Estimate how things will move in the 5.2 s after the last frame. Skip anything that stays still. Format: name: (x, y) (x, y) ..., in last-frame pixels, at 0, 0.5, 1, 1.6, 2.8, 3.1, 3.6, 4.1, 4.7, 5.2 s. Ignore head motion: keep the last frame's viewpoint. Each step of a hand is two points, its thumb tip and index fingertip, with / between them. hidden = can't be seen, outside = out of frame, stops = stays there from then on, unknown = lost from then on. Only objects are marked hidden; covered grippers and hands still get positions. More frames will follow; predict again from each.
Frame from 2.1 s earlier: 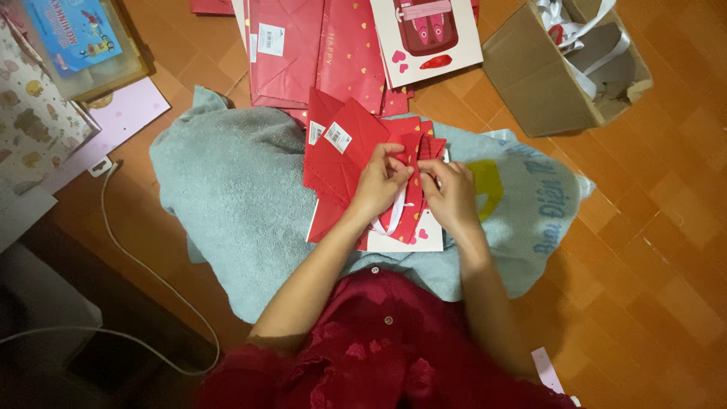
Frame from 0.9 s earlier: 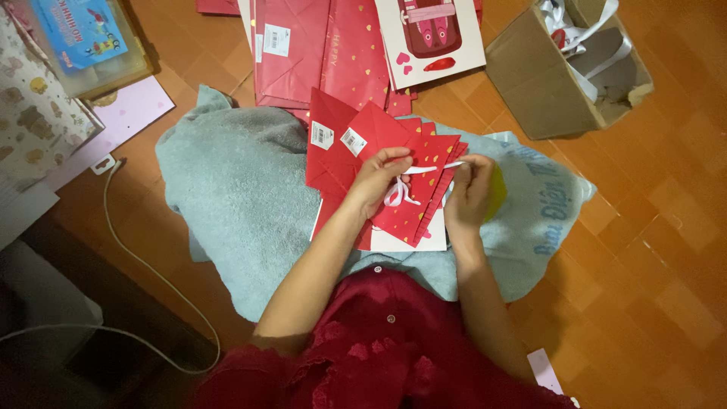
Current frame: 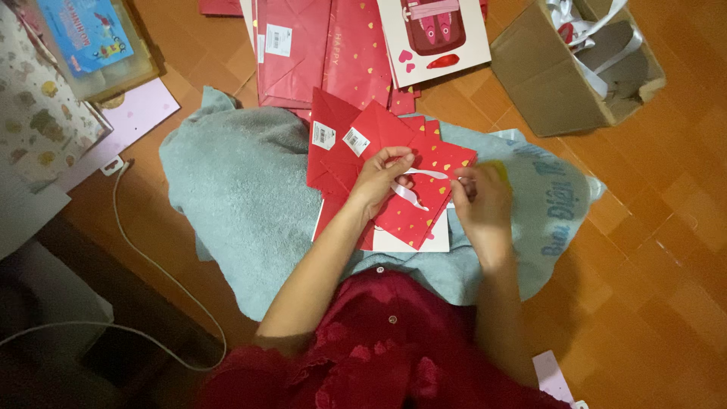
red Valentine gift bag with gold hearts: (404, 168) (406, 168) (407, 168) (406, 168) (408, 167) (407, 164) (405, 164) (391, 151) (387, 171) (446, 135)
white ribbon: (420, 173) (422, 172) (421, 172) (424, 176) (438, 177) (475, 171) (454, 187) (434, 187) (434, 200) (490, 209)
left hand: (411, 154)/(412, 151) (409, 155)/(411, 151) (408, 154)/(412, 150) (413, 159)/(415, 153) (432, 185)/(430, 168) (444, 214)/(433, 171) (427, 194)/(435, 169) (429, 198)/(442, 157) (419, 201)/(441, 163) (387, 167)/(394, 155)
right hand: (455, 183)/(460, 174) (461, 188)/(467, 175) (469, 180)/(475, 179) (461, 177)/(469, 176) (477, 178)/(479, 176) (497, 171)/(496, 171) (464, 181)/(465, 180) (442, 202)/(444, 167) (452, 215)/(449, 194) (487, 197)/(495, 189)

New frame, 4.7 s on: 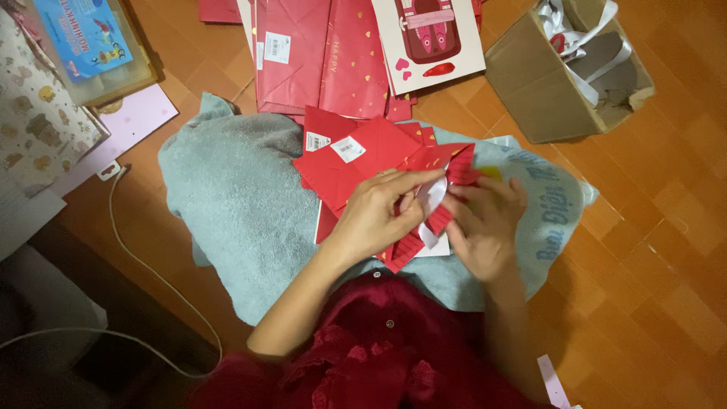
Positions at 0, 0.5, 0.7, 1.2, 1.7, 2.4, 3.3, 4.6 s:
red Valentine gift bag with gold hearts: (384, 176) (442, 141) (434, 132) (425, 154) (423, 149) (435, 151) (434, 147) (444, 146)
white ribbon: (431, 204) (485, 214) (452, 217) (439, 209) (451, 203) (452, 176) (450, 174) hidden
left hand: (416, 206)/(438, 169) (384, 172)/(391, 160) (438, 193)/(445, 173) (432, 204)/(428, 181) (434, 198)/(425, 195) (429, 189)/(419, 189) (426, 188)/(418, 186) (396, 158)/(408, 157)
right hand: (448, 220)/(446, 199) (483, 202)/(491, 194) (450, 206)/(451, 209) (438, 210)/(437, 200) (470, 189)/(463, 186) (597, 120)/(606, 98) (583, 43)/(586, 23) (435, 240)/(426, 243)

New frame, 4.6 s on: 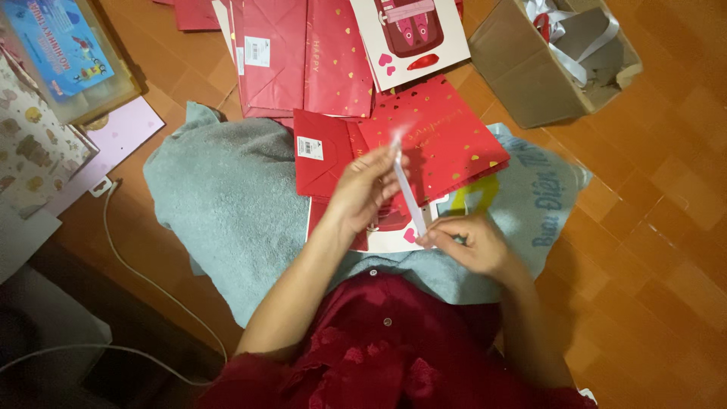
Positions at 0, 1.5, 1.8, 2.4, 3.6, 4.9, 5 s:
white ribbon: (408, 191) (495, 215) (492, 225) (470, 215) (457, 205) (425, 182) (423, 181)
left hand: (388, 154)/(399, 152) (418, 185)/(417, 181) (415, 179)/(417, 187) (419, 187)/(425, 188) (399, 172)/(402, 173) (419, 185)/(423, 184) (420, 184)/(422, 187)
right hand: (432, 233)/(424, 238) (457, 184)/(457, 178) (433, 189)/(435, 183) (428, 192)/(437, 192) (432, 189)/(436, 185) (440, 184)/(446, 192) (440, 184)/(445, 191)

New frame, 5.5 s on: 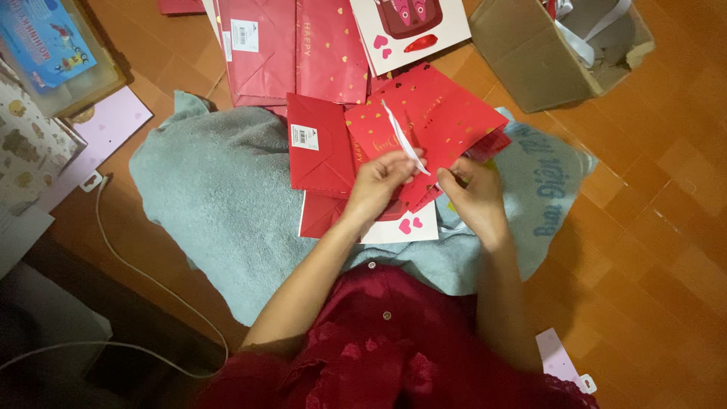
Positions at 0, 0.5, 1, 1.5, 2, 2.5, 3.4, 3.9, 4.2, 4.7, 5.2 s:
white ribbon: (406, 143) (389, 141) (387, 150) (384, 145) (384, 145) (365, 143) (393, 176) (361, 162) (361, 160) stops
left hand: (410, 163)/(419, 156) (402, 158)/(411, 148) (397, 155)/(405, 152) (393, 149)/(400, 144) (404, 155)/(410, 153) (324, 119)/(336, 111) (399, 135)/(401, 133) (445, 150)/(443, 145) (440, 150)/(444, 144) (443, 146)/(444, 140) (445, 152)/(442, 146)
right hand: (441, 171)/(440, 174) (441, 170)/(445, 180) (441, 171)/(449, 183) (441, 170)/(449, 184) (440, 169)/(448, 182) (441, 169)/(442, 175) (444, 170)/(452, 154) (444, 173)/(451, 149) (443, 175)/(453, 154) (439, 174)/(451, 149) (457, 158)/(456, 153)

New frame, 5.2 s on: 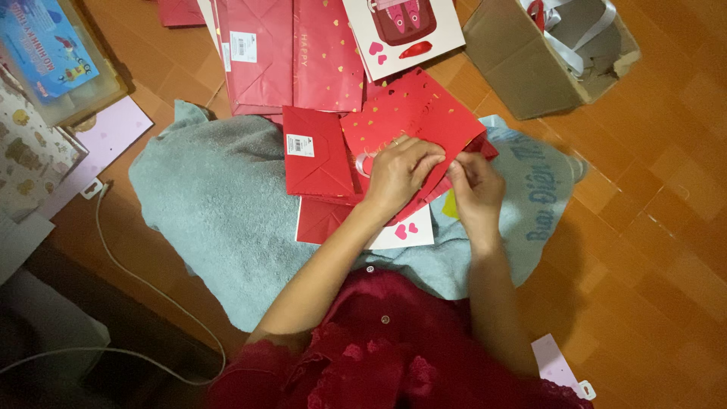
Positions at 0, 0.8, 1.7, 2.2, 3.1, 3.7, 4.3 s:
white ribbon: (362, 164) (444, 163) (452, 164) (468, 173) (461, 177) (453, 179) (451, 187)
right hand: (452, 165)/(452, 160) (467, 165)/(468, 160) (443, 165)/(452, 152) (466, 161)/(464, 159) (457, 160)/(463, 149) (442, 161)/(447, 153) (449, 164)/(446, 160)

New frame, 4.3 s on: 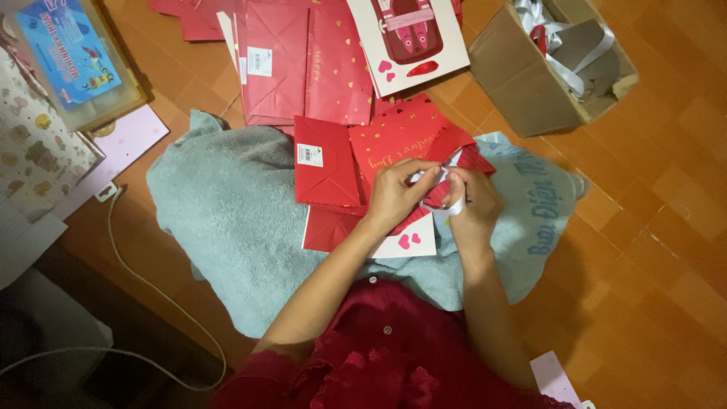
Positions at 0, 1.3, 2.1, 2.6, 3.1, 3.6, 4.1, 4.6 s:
red Valentine gift bag with gold hearts: (417, 152) (418, 152) (431, 154) (443, 139) (436, 35) (391, 53) stops
white ribbon: (454, 200) (510, 183) (453, 173) (486, 183) (477, 63) (423, 89) stops
cardboard box of ribbons: (552, 66) (552, 66) (552, 66) (552, 66) (552, 66) (552, 66) (544, 67) (532, 83)
left hand: (434, 171)/(435, 163) (435, 196)/(439, 166) (430, 187)/(443, 146) (482, 229)/(493, 192) (400, 165)/(405, 146) (413, 186)/(403, 154) (397, 190)/(394, 167) (398, 191)/(396, 170)
right hand: (453, 178)/(451, 174) (527, 208)/(533, 191) (470, 196)/(468, 188) (494, 181)/(489, 184) (487, 69)/(500, 50) (534, 84)/(541, 63) (562, 59)/(583, 34) (496, 120)/(497, 107)

